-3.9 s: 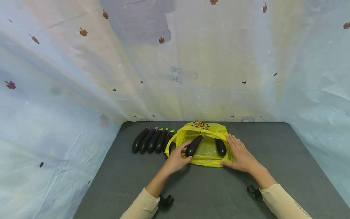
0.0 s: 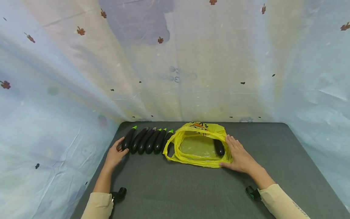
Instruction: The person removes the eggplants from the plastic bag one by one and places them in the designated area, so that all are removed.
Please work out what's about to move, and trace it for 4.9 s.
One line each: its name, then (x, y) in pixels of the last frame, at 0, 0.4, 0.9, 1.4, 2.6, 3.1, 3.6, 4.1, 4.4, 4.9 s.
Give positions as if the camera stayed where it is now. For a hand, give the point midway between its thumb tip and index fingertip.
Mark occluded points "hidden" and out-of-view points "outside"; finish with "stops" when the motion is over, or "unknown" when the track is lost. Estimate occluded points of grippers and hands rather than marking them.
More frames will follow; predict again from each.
left hand: (123, 143) (123, 144) (123, 145) (123, 146) (123, 145) (129, 140) (145, 138) (164, 139) (171, 139) (186, 144)

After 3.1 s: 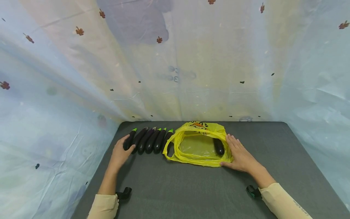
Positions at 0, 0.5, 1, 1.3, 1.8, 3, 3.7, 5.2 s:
left hand: (129, 140) (145, 138) (164, 139) (171, 139) (186, 144) (210, 147) (218, 148) (215, 147)

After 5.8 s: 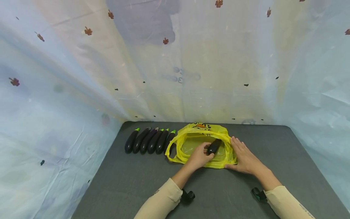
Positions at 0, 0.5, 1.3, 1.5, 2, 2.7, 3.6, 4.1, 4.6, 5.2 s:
dark purple eggplant with green stem: (215, 145) (208, 146) (195, 147) (191, 147) (182, 143) (163, 135) (140, 132) (132, 133) (124, 136) (124, 138)
left hand: (211, 150) (203, 151) (187, 152) (184, 153) (173, 150) (154, 143) (132, 139) (124, 139) (118, 141) (117, 145)

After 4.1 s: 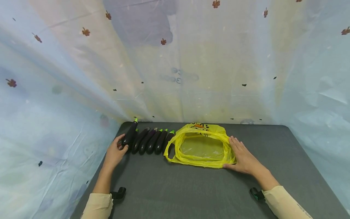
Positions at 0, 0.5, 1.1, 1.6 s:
dark purple eggplant with green stem: (130, 134) (123, 136) (123, 139) hidden
left hand: (123, 140) (116, 142) (115, 145) unknown

